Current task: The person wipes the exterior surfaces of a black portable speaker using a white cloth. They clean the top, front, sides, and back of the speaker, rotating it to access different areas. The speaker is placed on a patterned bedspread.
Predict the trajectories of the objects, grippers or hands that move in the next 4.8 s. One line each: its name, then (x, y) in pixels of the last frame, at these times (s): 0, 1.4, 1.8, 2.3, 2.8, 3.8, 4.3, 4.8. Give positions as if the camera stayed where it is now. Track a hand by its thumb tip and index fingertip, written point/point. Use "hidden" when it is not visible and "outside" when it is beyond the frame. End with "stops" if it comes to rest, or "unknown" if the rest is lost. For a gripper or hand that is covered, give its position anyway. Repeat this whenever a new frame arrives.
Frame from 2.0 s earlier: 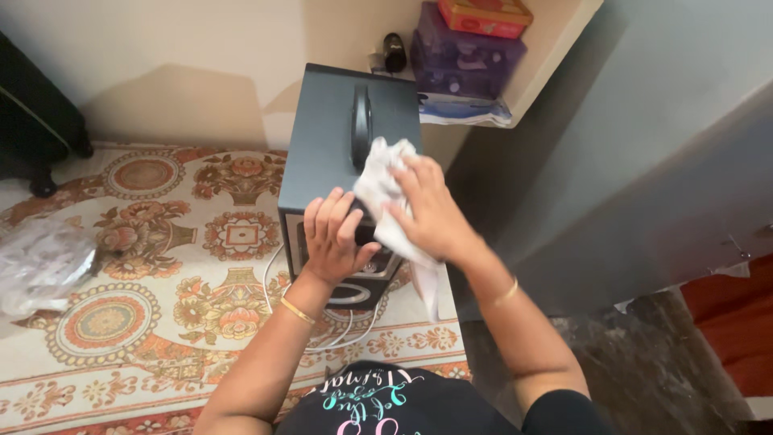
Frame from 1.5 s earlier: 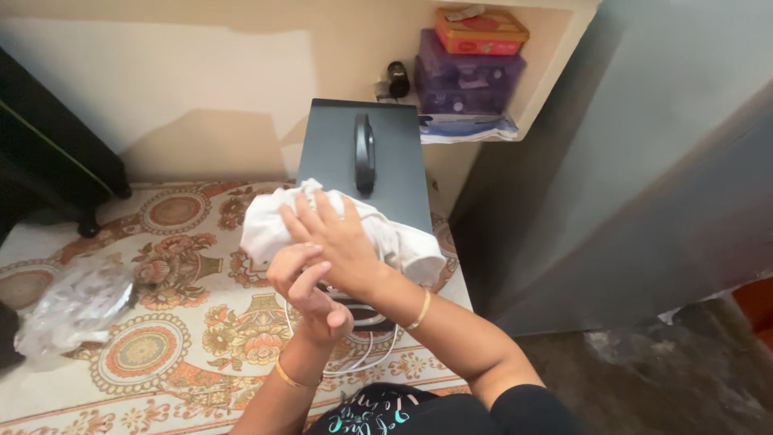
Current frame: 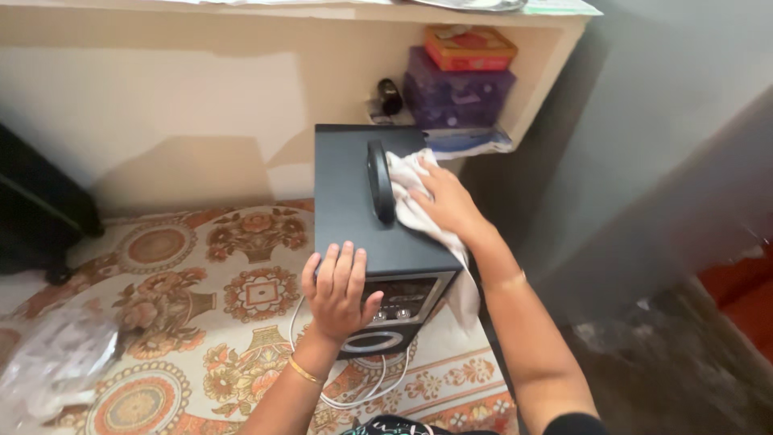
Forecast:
white cloth: (417, 199) (336, 125) (330, 177) (329, 185) (330, 121) (320, 156) (318, 227) (316, 260)
black portable speaker: (380, 236) (364, 230) (362, 237) (358, 239) (355, 233) stops
left hand: (380, 289)/(361, 250) (354, 153)/(356, 143) (354, 226)/(352, 203) (312, 200)/(344, 201) (315, 128)/(341, 133) (306, 169)/(340, 165) (324, 238)/(328, 222) (333, 305)/(337, 263)
right hand: (415, 196)/(415, 171) (388, 198)/(397, 171) (387, 198)/(397, 173) (382, 199)/(390, 170) (373, 203)/(380, 169) (369, 200)/(380, 166) (371, 207)/(386, 169) (374, 203)/(389, 166)

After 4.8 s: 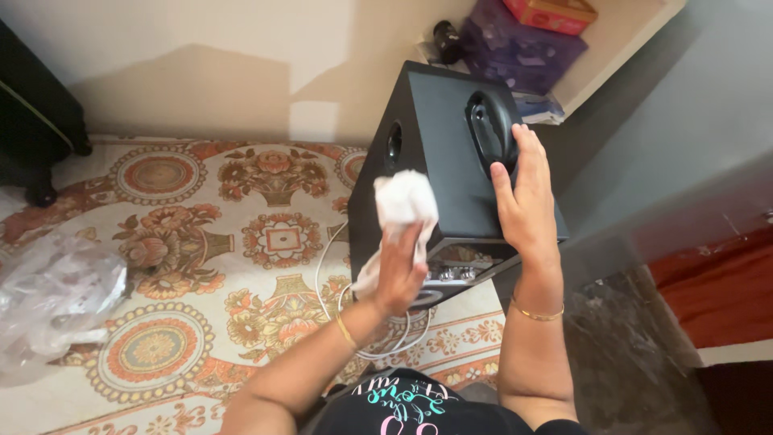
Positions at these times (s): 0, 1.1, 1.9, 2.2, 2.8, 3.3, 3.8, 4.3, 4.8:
white cloth: (402, 215) (439, 182) (430, 74) (372, 139) (368, 320) (466, 320) (455, 240) (417, 308) (490, 304)
black portable speaker: (444, 187) (449, 202) (456, 204) (454, 198) (450, 197) (464, 195) (464, 195) (469, 202) (464, 202)
left hand: (423, 263)/(421, 220) (474, 220)/(474, 210) (421, 79)/(438, 77) (381, 147)/(377, 128) (356, 280)/(349, 287) (462, 366)/(489, 325) (467, 356)/(451, 271) (539, 283)/(499, 217) (522, 276)/(495, 222)
right hand: (496, 165)/(520, 128) (519, 162)/(525, 131) (512, 161)/(522, 127) (510, 164)/(521, 132) (509, 167)/(521, 136) (434, 359)/(461, 331) (433, 265)/(445, 254) (412, 319)/(392, 311) (485, 326)/(495, 321)

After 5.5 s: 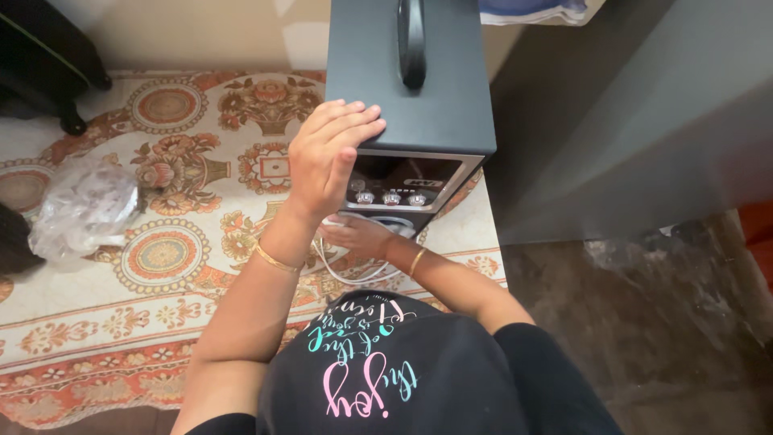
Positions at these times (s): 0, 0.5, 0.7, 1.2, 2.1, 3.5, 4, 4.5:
white cloth: (362, 227) (404, 246) (426, 243) (420, 231) (380, 246) (454, 55) (466, 131) (455, 72)
left hand: (352, 147)/(378, 124) (357, 150)/(381, 127) (357, 146)/(381, 123) (371, 156)/(387, 128) (370, 150)/(388, 128) (354, 152)/(376, 130) (409, 155)/(404, 127) (440, 195)/(427, 125)
right hand: (341, 250)/(320, 234) (436, 261)/(420, 250) (426, 262)/(410, 253) (439, 245)/(425, 234) (423, 260)/(408, 250) outside (462, 154)/(467, 127) (430, 1)/outside

